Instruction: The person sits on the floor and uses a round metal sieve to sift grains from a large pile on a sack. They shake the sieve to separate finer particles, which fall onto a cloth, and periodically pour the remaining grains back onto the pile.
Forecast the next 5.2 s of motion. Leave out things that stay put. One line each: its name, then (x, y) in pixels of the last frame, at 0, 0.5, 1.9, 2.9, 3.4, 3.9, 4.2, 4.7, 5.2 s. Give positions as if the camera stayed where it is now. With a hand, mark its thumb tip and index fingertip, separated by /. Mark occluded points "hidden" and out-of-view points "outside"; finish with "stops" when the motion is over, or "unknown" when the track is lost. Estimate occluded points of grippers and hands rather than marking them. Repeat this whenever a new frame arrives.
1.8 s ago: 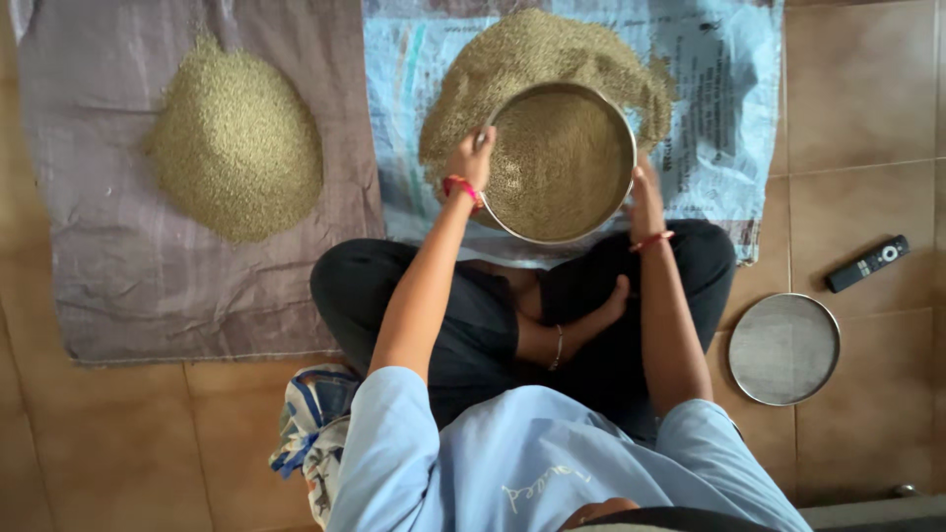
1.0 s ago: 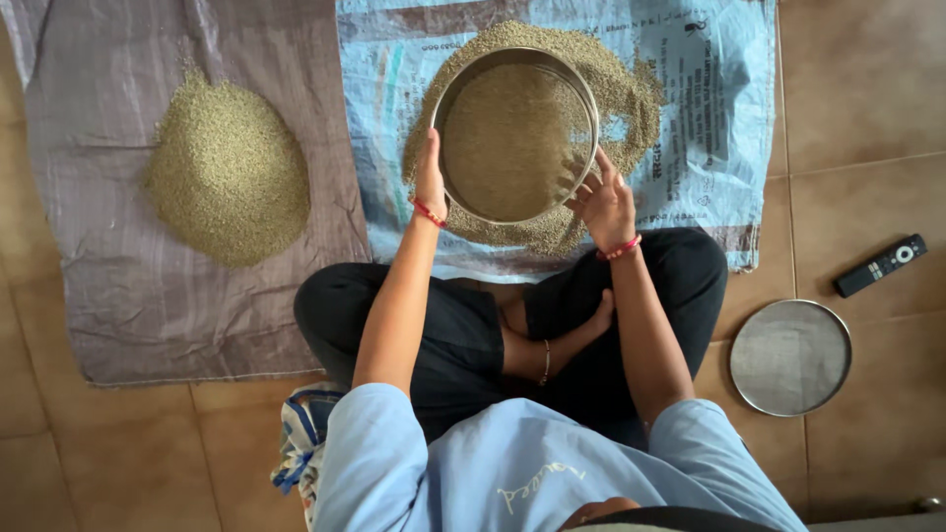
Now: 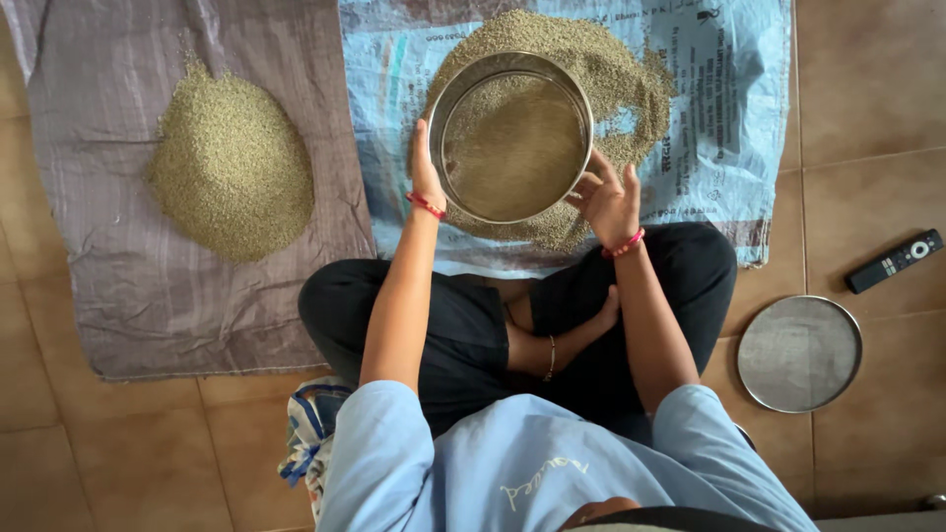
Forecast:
round steel sieve: (510, 137) (508, 138) (566, 144) (578, 141) (585, 136) (537, 129) (527, 133) (239, 26) (94, 119)
left hand: (424, 124)/(451, 116) (409, 122)/(437, 110) (472, 137)/(482, 117) (476, 141)/(484, 122) (500, 145)/(502, 121) (480, 161)/(459, 143) (458, 168)/(458, 159) (280, 119)/(238, 127) (188, 154)/(139, 181)
right hand: (639, 169)/(592, 153) (631, 167)/(589, 152) (666, 167)/(625, 147) (667, 163)/(629, 144) (666, 161)/(632, 135) (620, 157)/(609, 118) (629, 160)/(608, 120) (640, 144)/(620, 130) (623, 132)/(606, 120)

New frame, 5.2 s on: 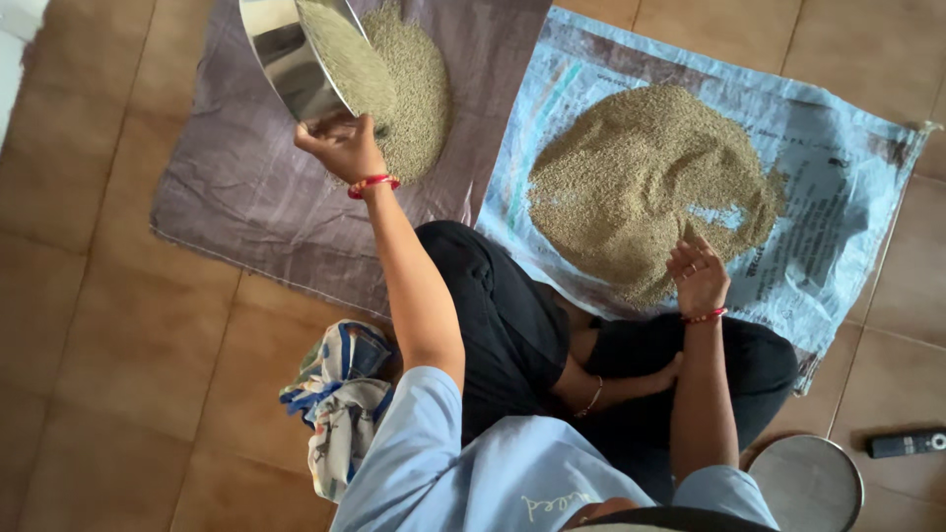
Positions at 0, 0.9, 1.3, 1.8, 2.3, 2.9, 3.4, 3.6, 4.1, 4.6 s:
round steel sieve: (313, 56) (362, 57) (370, 51) (525, 62) (727, 229) (848, 243) (895, 234) (914, 238) (895, 249) (934, 265)
light blue printed sack: (692, 195) (692, 195) (692, 195) (692, 195) (692, 195) (723, 225) (736, 215) (741, 217) (701, 212) (698, 203)
left hand: (361, 114)/(313, 116) (405, 110)/(351, 79) (410, 109)/(347, 82) (498, 147)/(456, 115) (622, 288)/(627, 230) (602, 280)/(614, 277) (626, 229)/(632, 229) (632, 234)/(636, 233) (673, 320)/(693, 310) (692, 311)/(704, 288)
right hand: (712, 248)/(698, 233) (703, 239)/(691, 226) (702, 243)/(692, 229) (722, 253)/(708, 234) (737, 295)/(722, 278) (811, 308)/(801, 306) (853, 316)/(864, 295) (865, 324)/(884, 306) (838, 311)/(864, 318) (842, 314)/(882, 334)

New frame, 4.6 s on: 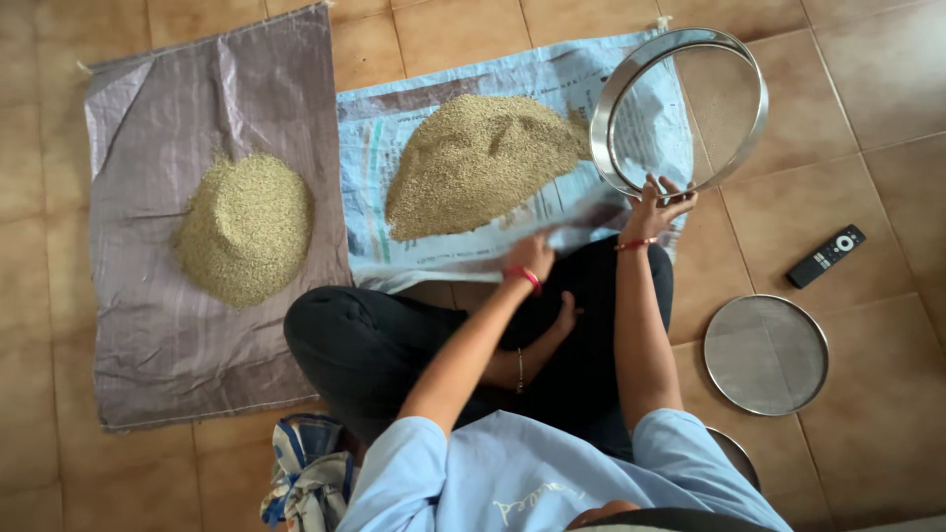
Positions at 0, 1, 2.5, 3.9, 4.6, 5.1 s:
round steel sieve: (678, 115) (649, 110) (631, 116) (639, 119) (646, 122) (647, 120)
light blue printed sack: (514, 166) (507, 175) (507, 175) (511, 171) (520, 170) (492, 168)
purple woven sack: (219, 219) (200, 206) (189, 201) stops
left hand: (554, 244)/(555, 223) (336, 194)/(295, 199) (322, 188)/(291, 196) (347, 162)/(332, 151) (335, 190)/(344, 194) (319, 172)/(279, 141)
right hand: (650, 184)/(694, 183) (633, 174)/(680, 168) (625, 172)/(666, 166) (633, 174)/(669, 168) stops

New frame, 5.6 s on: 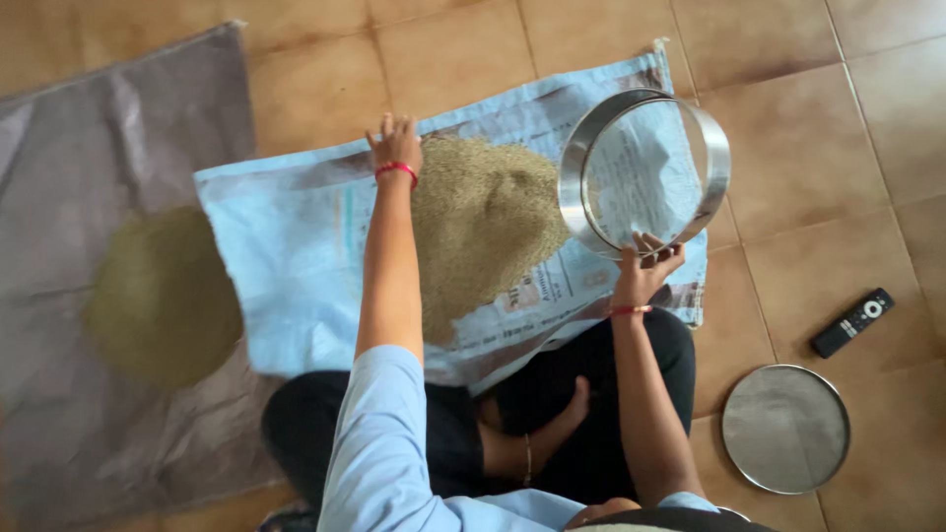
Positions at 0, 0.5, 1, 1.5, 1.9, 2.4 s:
round steel sieve: (643, 174) (639, 169) (656, 188) (651, 181) (626, 176) (546, 209)
light blue printed sack: (466, 236) (471, 242) (474, 261) (474, 239) (481, 223) (481, 223)
left hand: (418, 137)/(411, 117) (440, 145)/(435, 146) (464, 168)/(459, 169) (445, 133)/(440, 131) (413, 229)/(379, 217) (436, 248)/(418, 234)
right hand: (627, 248)/(672, 239) (621, 242)/(673, 230) (635, 255)/(679, 247) (627, 246)/(680, 239) (612, 236)/(662, 223) (553, 271)/(589, 253)

